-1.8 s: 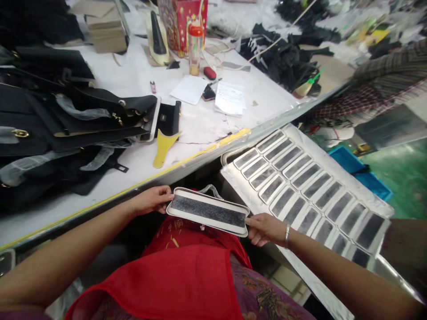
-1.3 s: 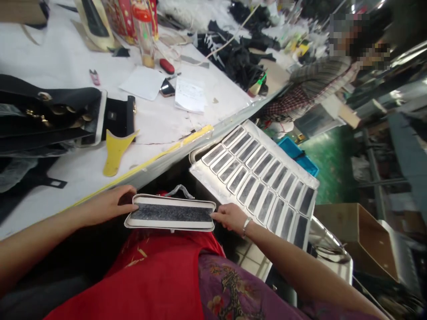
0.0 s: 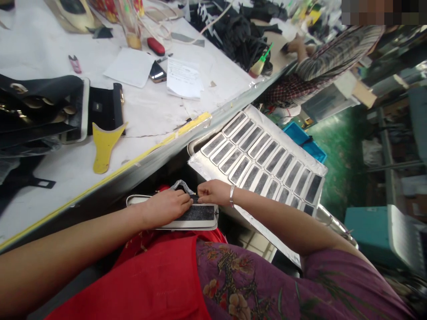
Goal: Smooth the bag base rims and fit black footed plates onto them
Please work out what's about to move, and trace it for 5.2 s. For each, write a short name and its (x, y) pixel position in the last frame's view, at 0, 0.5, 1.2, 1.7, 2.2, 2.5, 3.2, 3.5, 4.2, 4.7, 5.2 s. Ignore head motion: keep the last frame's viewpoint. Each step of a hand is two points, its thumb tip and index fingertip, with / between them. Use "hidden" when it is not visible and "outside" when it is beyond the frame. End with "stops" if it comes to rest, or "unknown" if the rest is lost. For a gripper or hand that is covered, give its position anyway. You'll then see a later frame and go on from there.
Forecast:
black handbag with white-rimmed base: (173, 213) (170, 212) (164, 210) (171, 212) (177, 215) (169, 221) (168, 213) (169, 212) (168, 211) (167, 205) (167, 207)
left hand: (186, 208)/(193, 205) (170, 202)/(180, 204) (129, 202)/(145, 202) (130, 210)/(151, 205) unknown
right hand: (199, 201)/(204, 200) (184, 201)/(191, 197) (148, 200)/(154, 193) (189, 200)/(194, 196) (202, 204)/(209, 201) (203, 213)/(205, 208) (201, 228)/(200, 230) (201, 229)/(201, 231) (200, 223)/(206, 236) (187, 215)/(182, 230) (186, 216)/(179, 229)

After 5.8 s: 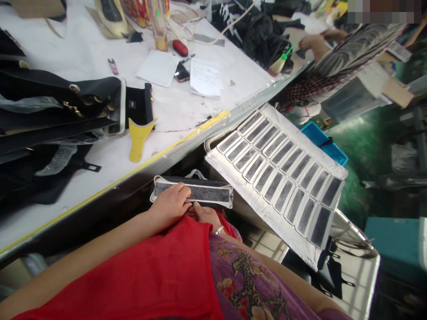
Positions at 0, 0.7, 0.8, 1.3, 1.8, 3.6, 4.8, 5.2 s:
black handbag with white-rimmed base: (192, 192) (191, 192) (191, 191) (191, 190) (206, 206) (212, 199) (207, 194) (205, 192)
yellow plastic scraper: (139, 138) (139, 138) (139, 138) (139, 138) (139, 138) (237, 189) (266, 169) (241, 189)
left hand: (188, 202)/(186, 200) (170, 199)/(165, 201) (166, 198)/(161, 200) (162, 195)/(162, 197) (180, 216)/(178, 219) (245, 207)/(246, 199) (240, 189)/(242, 184) (234, 184)/(239, 181)
right hand: (191, 199)/(187, 212) (180, 201)/(171, 211) (177, 200)/(168, 210) (166, 198)/(156, 210) unknown

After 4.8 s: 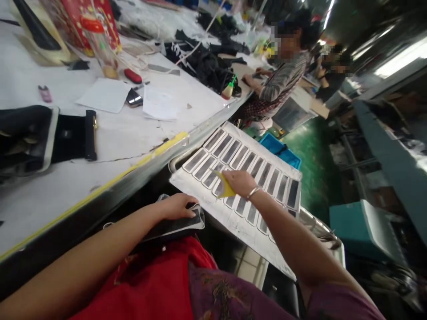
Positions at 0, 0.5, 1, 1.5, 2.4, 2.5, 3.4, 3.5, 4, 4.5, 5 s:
black handbag with white-rimmed base: (157, 228) (156, 226) (156, 228) (157, 229) (156, 232) (156, 232) (154, 229) (154, 229) (153, 232) (147, 232) (144, 231)
yellow plastic scraper: (227, 185) (206, 209) (207, 207) (207, 211) (196, 213) (192, 213) (218, 213) (219, 220) (206, 224) (201, 222) (202, 217)
left hand: (195, 215)/(200, 207) (189, 210)/(196, 204) (190, 211)/(190, 187) (195, 198)/(192, 209) (182, 211)/(184, 212) unknown
right hand: (220, 177)/(222, 188) (199, 191)/(205, 202) (197, 191)/(203, 199) (194, 197)/(201, 201) (176, 205)/(186, 204) (170, 207)/(180, 204) (216, 199)/(218, 210) (215, 205)/(219, 214) (206, 212)/(210, 219) (205, 210)/(206, 218) (196, 205)/(200, 211)

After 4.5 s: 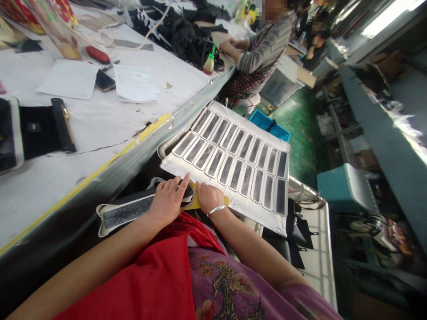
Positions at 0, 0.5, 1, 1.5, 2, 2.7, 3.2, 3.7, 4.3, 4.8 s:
black handbag with white-rimmed base: (143, 208) (140, 208) (147, 208) (145, 208) (147, 207) (141, 207) (144, 206) (146, 204) (134, 203) (134, 206)
yellow plastic scraper: (197, 198) (195, 192) (198, 189) (203, 184) (202, 173) (125, 184) (116, 191) (115, 192) (126, 197) (141, 196)
left hand: (186, 201)/(189, 174) (188, 204)/(184, 171) (184, 205)/(181, 178) (190, 204)/(187, 181) (189, 205)/(187, 182) (75, 212)/(109, 199) unknown
right hand: (197, 183)/(201, 191) (188, 180)/(194, 186) unknown

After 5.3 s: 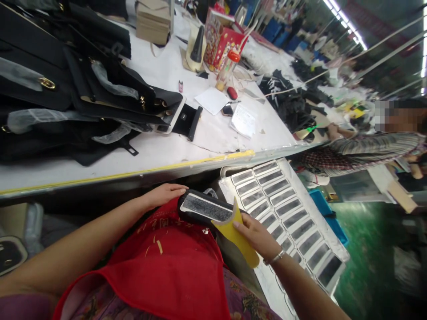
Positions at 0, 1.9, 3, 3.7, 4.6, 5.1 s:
black handbag with white-rimmed base: (212, 212) (217, 206) (225, 213) (222, 211) (225, 213) (226, 213)
yellow plastic scraper: (236, 234) (185, 223) (179, 228) (233, 180) (223, 146) (223, 146)
left hand: (185, 191)/(189, 189) (186, 184)/(193, 187) (210, 198)/(208, 191) (185, 187)/(191, 185) (193, 215)/(208, 192) (192, 213)/(213, 192)
right hand: (233, 222)/(231, 224) (190, 214)/(184, 221) (196, 216)/(188, 219) (247, 175)/(240, 178) (243, 240)/(246, 209) (245, 244)/(247, 213)

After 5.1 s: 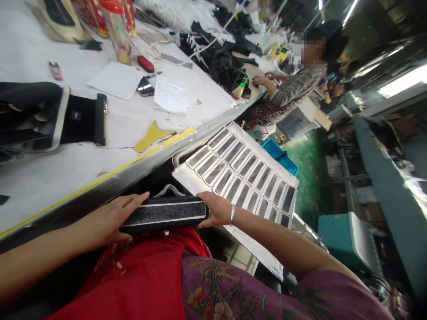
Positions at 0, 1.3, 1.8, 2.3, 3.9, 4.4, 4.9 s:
black handbag with white-rimmed base: (163, 213) (129, 234) stops
left hand: (130, 230)/(148, 194) (89, 234)/(85, 204) outside outside unknown

